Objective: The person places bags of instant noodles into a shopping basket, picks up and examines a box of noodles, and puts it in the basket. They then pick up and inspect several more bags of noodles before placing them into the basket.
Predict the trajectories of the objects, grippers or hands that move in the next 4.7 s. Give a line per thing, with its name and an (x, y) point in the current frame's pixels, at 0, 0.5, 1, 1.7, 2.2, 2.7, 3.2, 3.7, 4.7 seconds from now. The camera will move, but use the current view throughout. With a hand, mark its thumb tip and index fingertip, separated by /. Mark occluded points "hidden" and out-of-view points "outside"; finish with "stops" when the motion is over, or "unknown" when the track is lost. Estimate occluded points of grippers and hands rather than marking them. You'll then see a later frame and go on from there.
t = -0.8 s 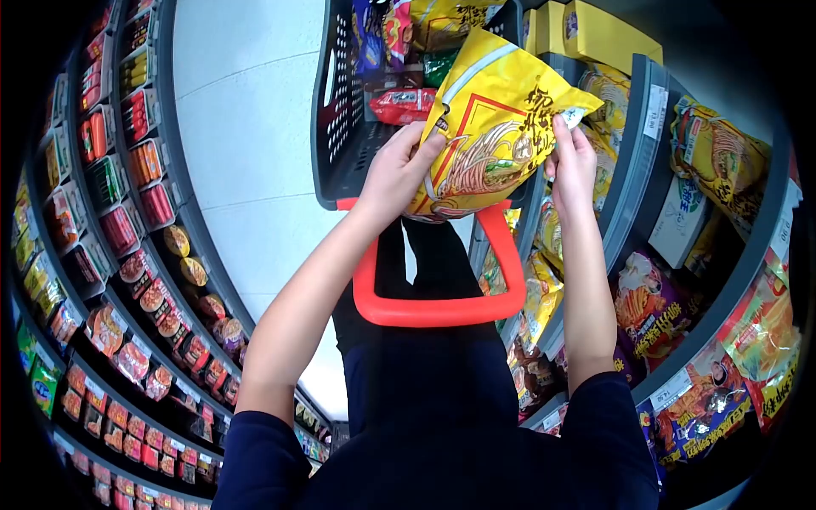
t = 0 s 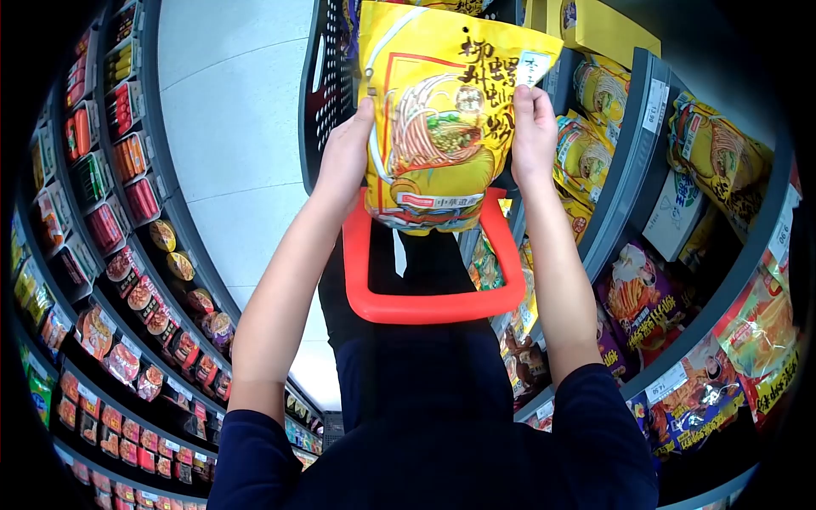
yellow bag of instant noodles: (442, 117) (435, 123) (295, 153) (383, 107) (543, 107) (572, 98) (577, 90) (575, 118) (589, 93)
left hand: (368, 99)/(393, 109) (360, 100)/(390, 104) (339, 108)/(384, 115) (254, 83)/(279, 66) (457, 44)/(456, 39) (419, 231)/(428, 218) (390, 212)/(397, 248) (385, 212)/(384, 253) (490, 170)/(479, 183)
right hand: (522, 88)/(510, 92) (529, 91)/(517, 90) (375, 303)/(338, 231) (492, 251)/(505, 138) (562, 161)/(561, 137) (586, 128)/(586, 122) (586, 117)/(586, 113) (587, 147)/(588, 141) (588, 110)/(599, 112)

